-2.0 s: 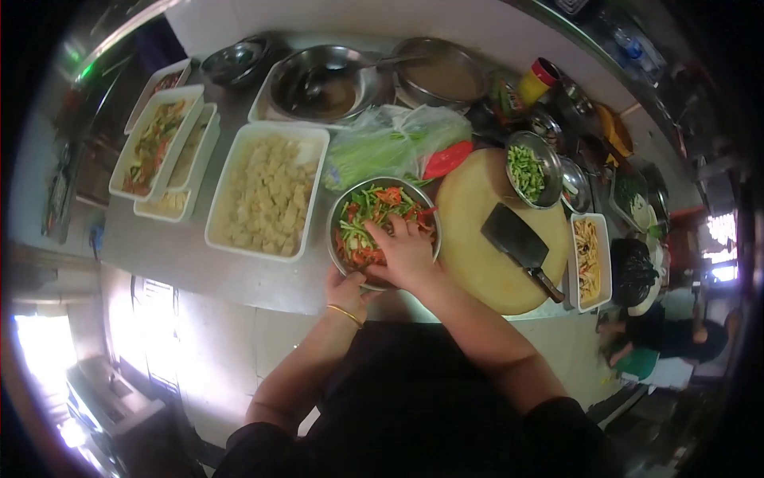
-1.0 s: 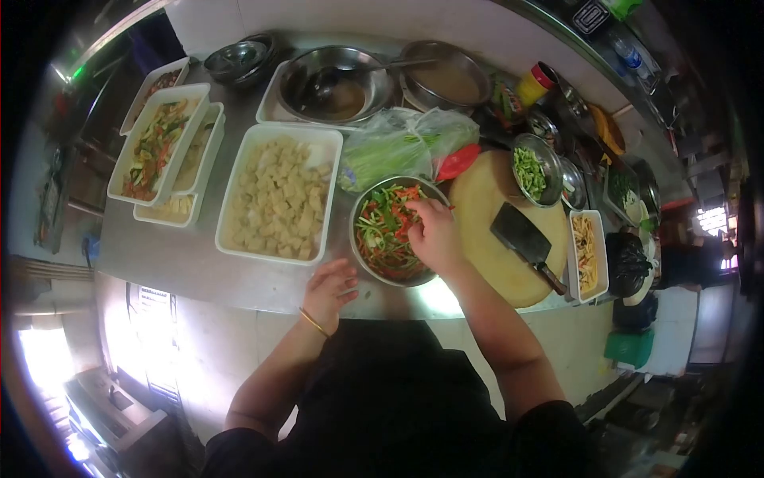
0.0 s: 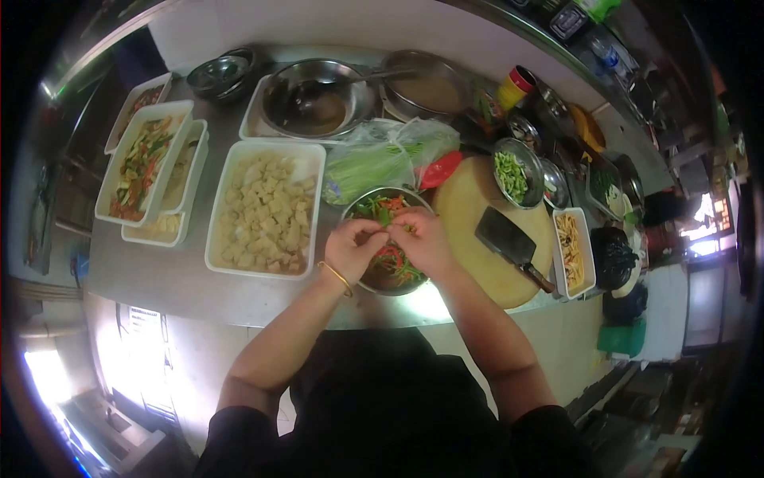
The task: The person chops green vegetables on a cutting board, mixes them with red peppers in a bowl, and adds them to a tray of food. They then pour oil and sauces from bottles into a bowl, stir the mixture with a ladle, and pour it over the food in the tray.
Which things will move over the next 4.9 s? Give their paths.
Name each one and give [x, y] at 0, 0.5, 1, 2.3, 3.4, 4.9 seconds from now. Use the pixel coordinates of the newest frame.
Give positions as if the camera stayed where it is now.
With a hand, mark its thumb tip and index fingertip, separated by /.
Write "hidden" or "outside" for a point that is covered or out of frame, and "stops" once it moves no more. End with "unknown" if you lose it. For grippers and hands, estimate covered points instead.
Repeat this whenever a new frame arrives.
handful of sliced peppers: hidden hidden hidden [385, 230] [570, 235] [576, 242]
left hand: [382, 237]/[379, 226] [383, 231]/[377, 227] [351, 248]/[339, 216] [360, 262]/[350, 225] [447, 315]/[423, 293] unknown
right hand: [391, 229]/[392, 226] [403, 229]/[407, 225] [405, 265]/[412, 230] [396, 243]/[397, 219] [575, 242]/[576, 235] [586, 246]/[585, 243]

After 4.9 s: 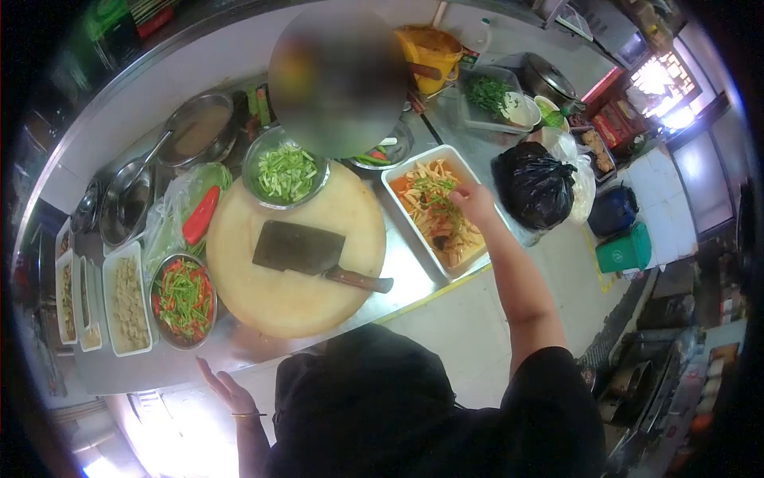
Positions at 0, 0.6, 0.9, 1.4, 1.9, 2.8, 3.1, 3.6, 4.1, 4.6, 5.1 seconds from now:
steel bowl of sliced red and green peppers: [183, 300] [183, 300] [183, 300] [183, 300] [183, 300] [183, 300] [183, 300] [184, 300] [183, 300] [183, 363] [113, 419]
right hand: [454, 194]/[456, 190] [458, 187]/[461, 183] [444, 186]/[447, 174] [209, 285]/[201, 273] [191, 287]/[192, 284] [462, 223]/[466, 221] [463, 218]/[465, 212] [442, 207]/[436, 199] [460, 194]/[468, 183] [355, 193]/[347, 171] [218, 267]/[202, 252]

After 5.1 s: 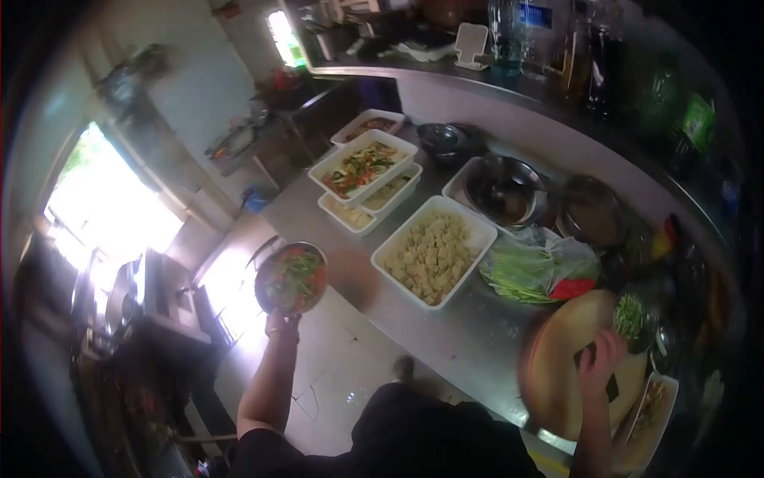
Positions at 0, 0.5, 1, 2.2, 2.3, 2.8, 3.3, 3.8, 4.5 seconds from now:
steel bowl of sliced red and green peppers: [291, 278] [292, 211] [295, 200] stops
large steel mixing bowl: [504, 191] [504, 191] [504, 191] [519, 247] [536, 257] [517, 244] [512, 239] [531, 220] [520, 234]
long-handled metal ladle: [540, 188] [540, 188] [540, 188] [555, 245] [558, 263] [603, 241] [598, 246] [602, 246] [579, 243]
left hand: [278, 304]/[278, 304] [285, 230]/[286, 230] [332, 234]/[334, 240] [464, 266]/[474, 252] [484, 269]/[492, 249] [473, 275]/[479, 259] [465, 276]/[472, 266] [507, 241]/[510, 227] [490, 274]/[487, 244]
right hand: [587, 350]/[596, 334] [509, 339]/[511, 325] [511, 352]/[516, 345] [616, 282]/[614, 254] [603, 291]/[596, 262] [603, 250]/[604, 250] [597, 243]/[595, 244] [612, 256]/[607, 253] [576, 307]/[587, 284]

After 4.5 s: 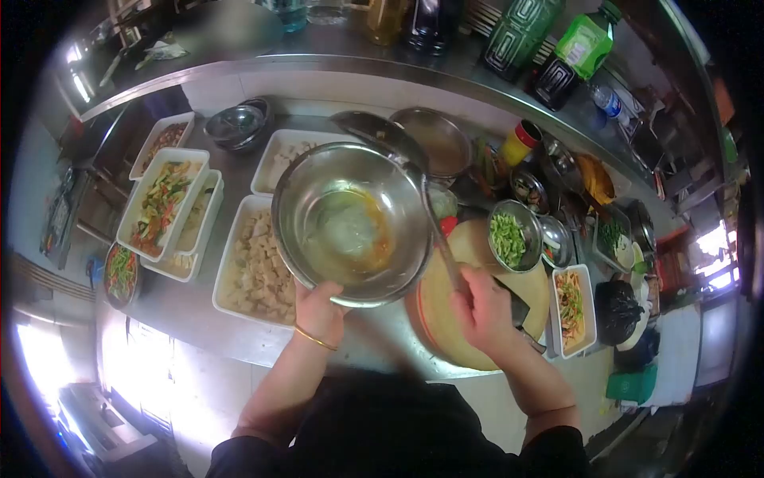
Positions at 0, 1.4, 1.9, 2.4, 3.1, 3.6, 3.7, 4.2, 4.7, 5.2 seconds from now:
large steel mixing bowl: [352, 223] [270, 252] [259, 266] [307, 264] [332, 249] [339, 240] [329, 243] [316, 249] [341, 249] [364, 249]
long-handled metal ladle: [427, 203] [315, 280] [312, 290] [354, 292] [371, 280] [376, 278] [369, 283] [361, 288] [386, 279] [402, 278]
dark green unlabeled plastic bottle: [521, 33] outside [561, 17] [438, 201] [461, 237] [516, 6] [504, 2] stops
green-labeled soda bottle of dark sauce: [574, 57] [574, 57] [574, 57] [574, 57] [574, 57] [574, 57] [574, 57] [584, 54] [493, 199] [505, 255]
left hand: [337, 288]/[318, 249] [266, 330]/[270, 288] [261, 342]/[254, 309] [302, 339]/[282, 296] [315, 322]/[302, 284] [308, 322]/[310, 290] [303, 325]/[305, 298] [287, 329]/[291, 291] [318, 322]/[315, 282] [337, 321]/[332, 283]
right hand: [454, 293]/[459, 265] [482, 1]/[527, 7] [535, 7]/[565, 7] [436, 215]/[429, 208] [474, 247]/[468, 230] outside [483, 3]/outside [563, 61]/[591, 57] [506, 210]/[491, 190] [516, 271]/[514, 242]

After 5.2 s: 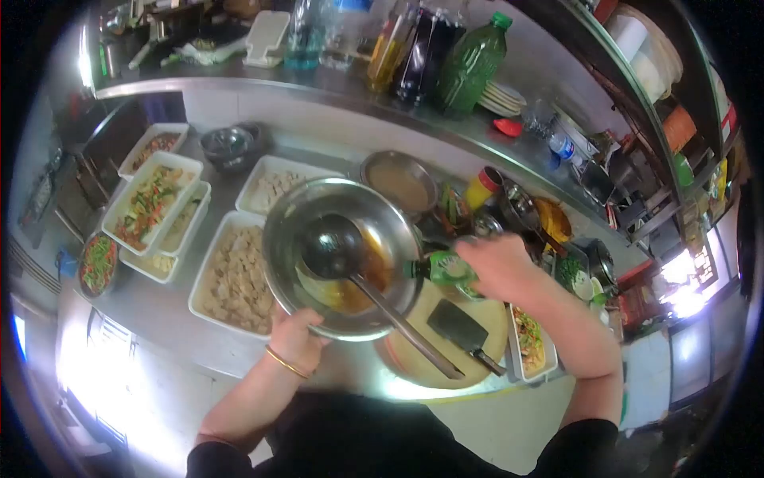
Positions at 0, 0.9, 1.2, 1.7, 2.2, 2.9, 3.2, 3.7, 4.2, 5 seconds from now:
large steel mixing bowl: [343, 258] [263, 305] [218, 316] [175, 275] [196, 246] [210, 245] [215, 253] [211, 267] [197, 271] [203, 268]
long-handled metal ladle: [371, 293] [316, 343] [265, 348] [202, 310] [211, 287] [225, 283] [235, 293] [242, 303] [235, 311] [230, 303]
green-labeled soda bottle of dark sauce: [463, 270] [529, 95] [524, 98] stops
flip-cap bottle of amber oil: [390, 45] [390, 45] [390, 45] [394, 46] [372, 37] [362, 32] [361, 31] [362, 36] [345, 78] [347, 253]
left hand: [316, 318]/[313, 286] [262, 388]/[259, 342] [223, 397]/[218, 360] [164, 341]/[174, 324] [165, 303]/[183, 288] [180, 304]/[196, 288] [187, 316]/[204, 298] [196, 335]/[208, 315] [187, 345]/[193, 322] [190, 333]/[193, 306]
right hand: [472, 281]/[470, 257] [517, 96]/[561, 102] [438, 63]/[474, 22] outside outside outside outside outside/[393, 7] [312, 88]/[334, 52] [325, 280]/[331, 224]

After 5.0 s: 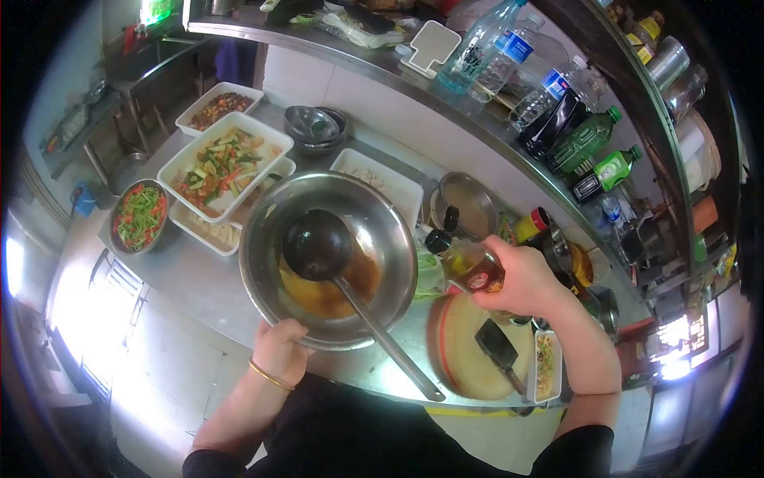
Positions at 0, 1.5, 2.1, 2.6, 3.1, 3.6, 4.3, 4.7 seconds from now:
large steel mixing bowl: [327, 261] [302, 242] [303, 239] [328, 260] [313, 335] [284, 474] outside outside
long-handled metal ladle: [356, 301] [324, 288] [322, 284] [391, 276] [365, 342] [322, 472] outside outside
flip-cap bottle of amber oil: [480, 274] [516, 83] [507, 84] [507, 84] [507, 84] hidden hidden hidden
left hand: [300, 328]/[303, 298] [267, 312]/[278, 288] [274, 306]/[281, 288] [300, 314]/[304, 293] [313, 397]/[307, 375] outside outside outside
right hand: [477, 296]/[483, 249] [503, 75]/[528, 81] [375, 334]/[375, 273] [415, 342]/[415, 306] [401, 384]/[391, 360] [392, 475]/[372, 471] outside outside

